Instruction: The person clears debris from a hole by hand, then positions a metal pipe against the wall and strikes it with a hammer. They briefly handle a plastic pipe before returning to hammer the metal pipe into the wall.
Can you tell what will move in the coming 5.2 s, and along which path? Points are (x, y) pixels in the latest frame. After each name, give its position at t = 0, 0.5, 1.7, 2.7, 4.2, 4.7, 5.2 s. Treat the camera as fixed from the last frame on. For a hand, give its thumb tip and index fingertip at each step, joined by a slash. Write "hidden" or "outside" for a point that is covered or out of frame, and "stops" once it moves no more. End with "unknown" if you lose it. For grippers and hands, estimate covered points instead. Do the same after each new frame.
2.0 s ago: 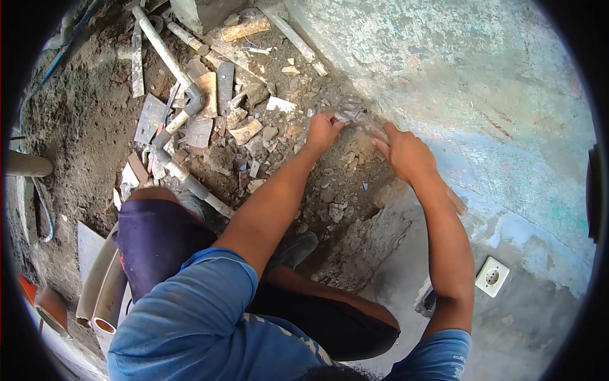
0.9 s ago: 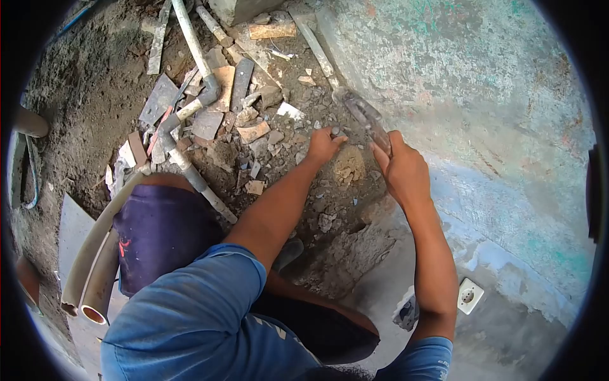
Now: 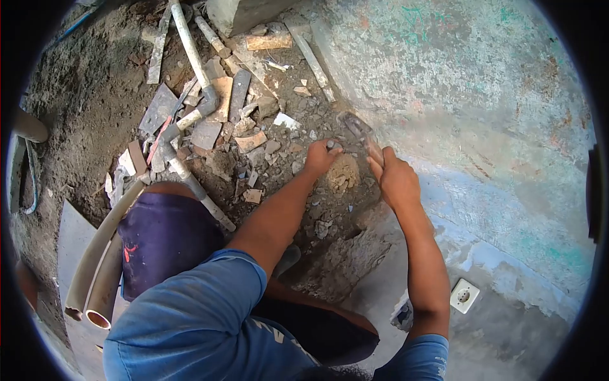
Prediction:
claw hammer with a rusty handle: (375, 152) (379, 188) (352, 256) (356, 259) (358, 257) (356, 257) (346, 257)
short metal pipe-like chisel: (331, 146) (328, 146) (366, 172) hidden (378, 146) (371, 136) (371, 123)
left hand: (340, 156)/(337, 149) (334, 151)/(333, 145) (365, 177)/(369, 168) (337, 208)/(338, 198) (377, 151)/(380, 141) (371, 144)/(371, 135) (375, 131)/(372, 126)
right hand: (371, 162)/(386, 163) (371, 197)/(384, 198) (348, 258)/(344, 258) (355, 259)/(346, 260) (354, 258)/(347, 261) (352, 258)/(345, 261) (346, 255)/(341, 251)

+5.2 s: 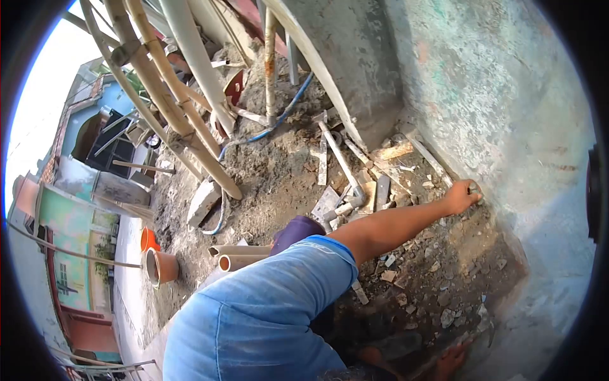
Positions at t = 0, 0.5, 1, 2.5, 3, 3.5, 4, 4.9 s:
claw hammer with a rusty handle: (461, 347) (480, 321) (539, 288) (503, 335) (569, 270) (577, 212) (541, 257) (483, 292)
short metal pipe-like chisel: (474, 190) (466, 194) (454, 201) (328, 223) (505, 215) (489, 222) (493, 234) (499, 252)
left hand: (478, 197)/(476, 194) (448, 209)/(450, 197) (434, 213)/(445, 201) (328, 239)/(336, 225) (500, 223)/(506, 219) (493, 244)/(501, 240) (482, 260)/(490, 255) (494, 251)/(501, 249)
right hand: (460, 343)/(458, 341) (464, 335)/(474, 325) (548, 270)/(542, 266) (553, 291)/(546, 290) (587, 232)/(578, 242) (581, 198)/(569, 206) (538, 245)/(534, 251) (488, 287)/(480, 286)

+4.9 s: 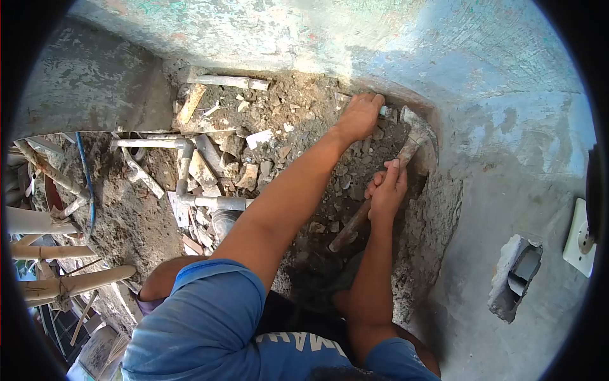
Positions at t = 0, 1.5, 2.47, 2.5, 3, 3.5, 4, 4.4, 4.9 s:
claw hammer with a rusty handle: (395, 169) (467, 163) (423, 161) (450, 155) (464, 157) (464, 154) (472, 158) (407, 165) (413, 162)
short metal pipe-like chisel: (381, 110) (375, 100) (375, 94) (375, 95) (376, 95) (376, 93) (376, 95) (374, 96) (372, 102)
left hand: (373, 114)/(379, 106) (365, 101)/(369, 93) (365, 98)/(370, 87) (365, 99)/(370, 88) (365, 98)/(370, 88) (368, 99)/(368, 88) (366, 97)/(371, 89) (370, 102)/(371, 88) (369, 106)/(367, 92)
right hand: (395, 161)/(386, 164) (468, 149)/(454, 156) (423, 150)/(415, 155) (447, 148)/(434, 155) (464, 146)/(450, 159) (463, 145)/(451, 159) (472, 142)/(462, 155) (401, 152)/(398, 160) (405, 149)/(399, 160)

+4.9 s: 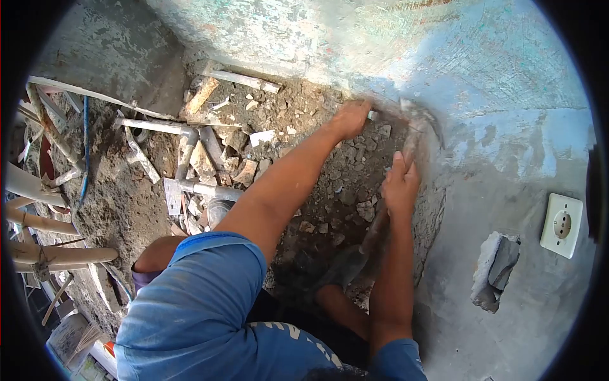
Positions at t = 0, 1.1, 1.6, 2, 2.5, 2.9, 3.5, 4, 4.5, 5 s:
claw hammer with a rusty handle: (402, 167) (426, 155) (458, 183) (457, 179) (455, 177) (446, 162) (424, 167) (442, 173) (434, 166) (432, 164)
short metal pipe-like chisel: (370, 115) hidden hidden hidden (312, 106) (341, 103) (386, 120) (380, 117) stops
left hand: (367, 118)/(367, 106) (343, 117)/(349, 108) (383, 130)/(388, 123) (364, 122)/(366, 117) (320, 103)/(314, 101) (346, 106)/(342, 96) (376, 124)/(386, 114) (371, 120)/(380, 111) stops
right hand: (397, 154)/(391, 164) (424, 144)/(413, 157) (478, 169)/(461, 176) (474, 166)/(456, 173) (466, 162)/(449, 173) (454, 150)/(439, 162) (427, 152)/(417, 162) (448, 162)/(432, 172) (436, 155)/(424, 163) (432, 153)/(421, 164)

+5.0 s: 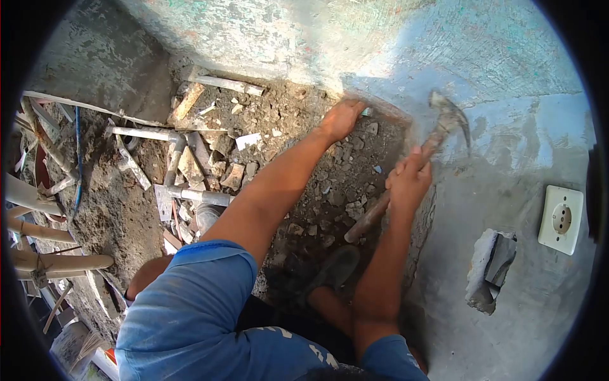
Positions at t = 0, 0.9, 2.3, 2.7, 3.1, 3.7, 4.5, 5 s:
claw hammer with a rusty handle: (419, 160) (376, 175) (473, 191) (470, 192) (468, 190) (478, 191) (424, 146) (431, 154)
short metal pipe-like chisel: (364, 112) (363, 123) (359, 124) (362, 129) (377, 142) (377, 144) (370, 101) (374, 105)
left hand: (356, 115)/(365, 104) (354, 119)/(364, 110) (353, 130)/(362, 119) (358, 133)/(367, 123) (366, 142)/(378, 131) (372, 144)/(384, 137) (379, 116)/(374, 100) (379, 119)/(375, 107)
right hand: (418, 149)/(407, 161) (372, 161)/(370, 167) (488, 177)/(469, 181) (486, 176)/(467, 178) (482, 174)/(464, 177) (489, 177)/(471, 179) (408, 143)/(413, 148) (425, 149)/(423, 144)

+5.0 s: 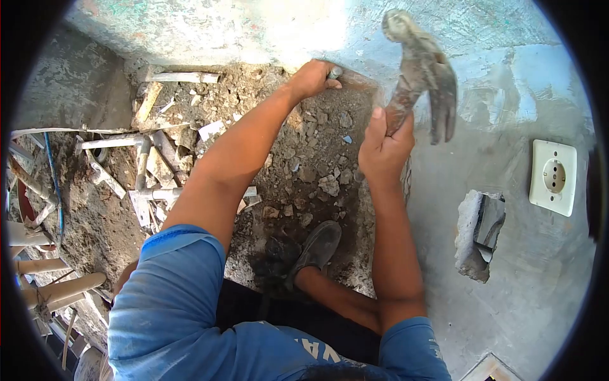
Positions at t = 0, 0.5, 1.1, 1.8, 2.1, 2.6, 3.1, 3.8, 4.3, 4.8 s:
claw hammer with a rusty handle: (396, 114) (434, 111) (459, 113) (463, 117) (459, 117) stops
short metal pipe-like chisel: (334, 73) (328, 81) (348, 105) (322, 86) (323, 80) (328, 94) (352, 113) (337, 168) (338, 171) (343, 152)
left hand: (341, 88)/(335, 75) (337, 88)/(336, 77) (355, 112)/(356, 104) (332, 98)/(330, 91) (330, 88)/(328, 80) (337, 103)/(333, 99) (361, 119)/(360, 113) (347, 174)/(347, 168) (348, 172)/(346, 167) (351, 156)/(349, 152)
right hand: (387, 110)/(385, 105) (419, 106)/(413, 114) (445, 108)/(437, 122) (449, 110)/(441, 120) (445, 110)/(438, 123) (442, 109)/(434, 117) (444, 110)/(437, 127) (445, 110)/(437, 124) (442, 107)/(434, 115) (445, 107)/(439, 125)

